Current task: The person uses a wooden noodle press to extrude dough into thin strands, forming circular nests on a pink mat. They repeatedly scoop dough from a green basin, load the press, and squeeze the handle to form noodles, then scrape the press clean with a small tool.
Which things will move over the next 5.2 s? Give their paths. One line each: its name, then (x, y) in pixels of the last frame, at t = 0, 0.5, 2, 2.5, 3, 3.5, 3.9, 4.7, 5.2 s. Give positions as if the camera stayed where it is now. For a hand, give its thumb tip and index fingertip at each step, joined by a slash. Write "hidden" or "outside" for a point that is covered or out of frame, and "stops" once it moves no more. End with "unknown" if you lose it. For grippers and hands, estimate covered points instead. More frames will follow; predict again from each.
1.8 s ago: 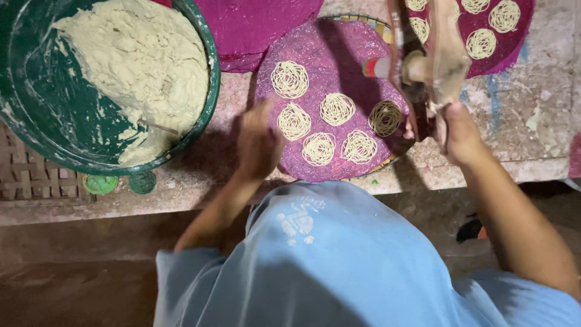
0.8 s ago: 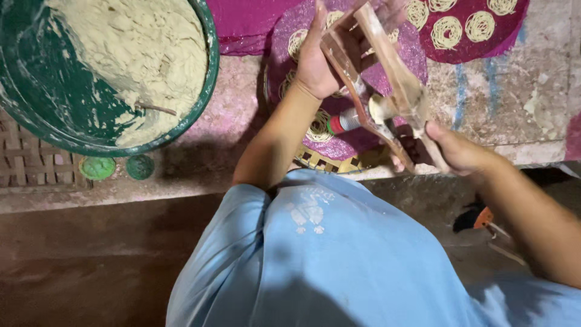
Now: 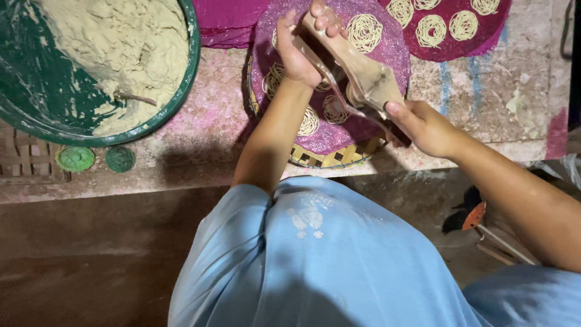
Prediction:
wooden noodle press: (365, 84) (370, 73) (382, 36) (393, 30) (417, 25) (391, 88) (393, 84) (408, 65) (375, 101)
left hand: (293, 13)/(314, 19) (305, 24)/(334, 22) outside outside (357, 47)/(350, 23) (322, 32)/(341, 51) (327, 30)/(345, 46) (354, 59)/(364, 73) (366, 124)/(384, 92)
right hand: (394, 104)/(394, 134) (399, 98)/(400, 114) (414, 51)/(417, 82) (427, 45)/(432, 71) (448, 49)/(441, 75) (420, 106)/(419, 117) (425, 99)/(424, 108) (436, 87)/(437, 103) (406, 154)/(417, 121)

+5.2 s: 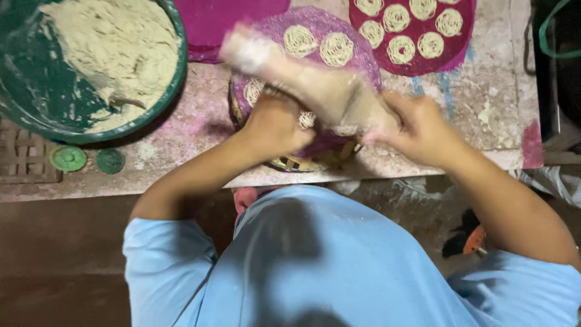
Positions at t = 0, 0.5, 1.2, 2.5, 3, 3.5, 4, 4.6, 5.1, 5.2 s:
wooden noodle press: (334, 95) (201, 216) (30, 71) (32, 70) (72, 64) (63, 62) (27, 40) outside (184, 86) (182, 100)
small wooden scraper: (127, 102) (127, 102) (122, 51) (155, 121) (95, 73) (49, 66) (67, 63) (136, 86) (125, 108) (125, 108)
left hand: (325, 114)/(337, 84) (217, 175)/(220, 177) (55, 100)/(62, 100) (55, 79)/(37, 67) (110, 89)/(72, 45) (89, 83)/(68, 51) (54, 56)/(23, 24) outside (182, 131)/(193, 106) (180, 126)/(180, 94)
right hand: (367, 144)/(378, 116) (238, 196)/(265, 184) (118, 60)/(107, 24) (140, 119)/(136, 111) (79, 69)/(79, 66) (21, 63)/(8, 49) (71, 79)/(35, 53) (123, 94)/(108, 80) (194, 44)/outside (218, 86)/(238, 15)

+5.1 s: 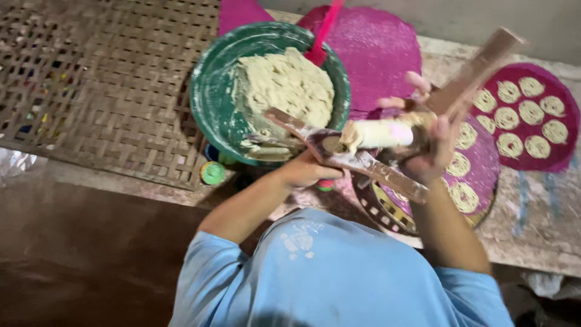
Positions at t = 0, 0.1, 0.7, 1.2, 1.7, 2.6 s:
wooden noodle press: (377, 144) (391, 157) (454, 190) outside (549, 201) (469, 202)
light pink round mat with noodle nests: (438, 163) (438, 163) (438, 163) (419, 154) (425, 158) (450, 158)
round woven bamboo tray: (433, 174) (433, 174) (433, 174) (417, 165) (411, 158) (432, 158)
left hand: (343, 176)/(351, 156) (364, 174)/(367, 149) (449, 213)/(455, 189) (384, 207)/(358, 178) (370, 119)/(365, 97) (426, 140)/(436, 147)
right hand: (442, 123)/(455, 81) (454, 157)/(507, 115) (502, 232)/(478, 174) outside/(571, 214) (568, 250)/(522, 223) (496, 228)/(483, 256)

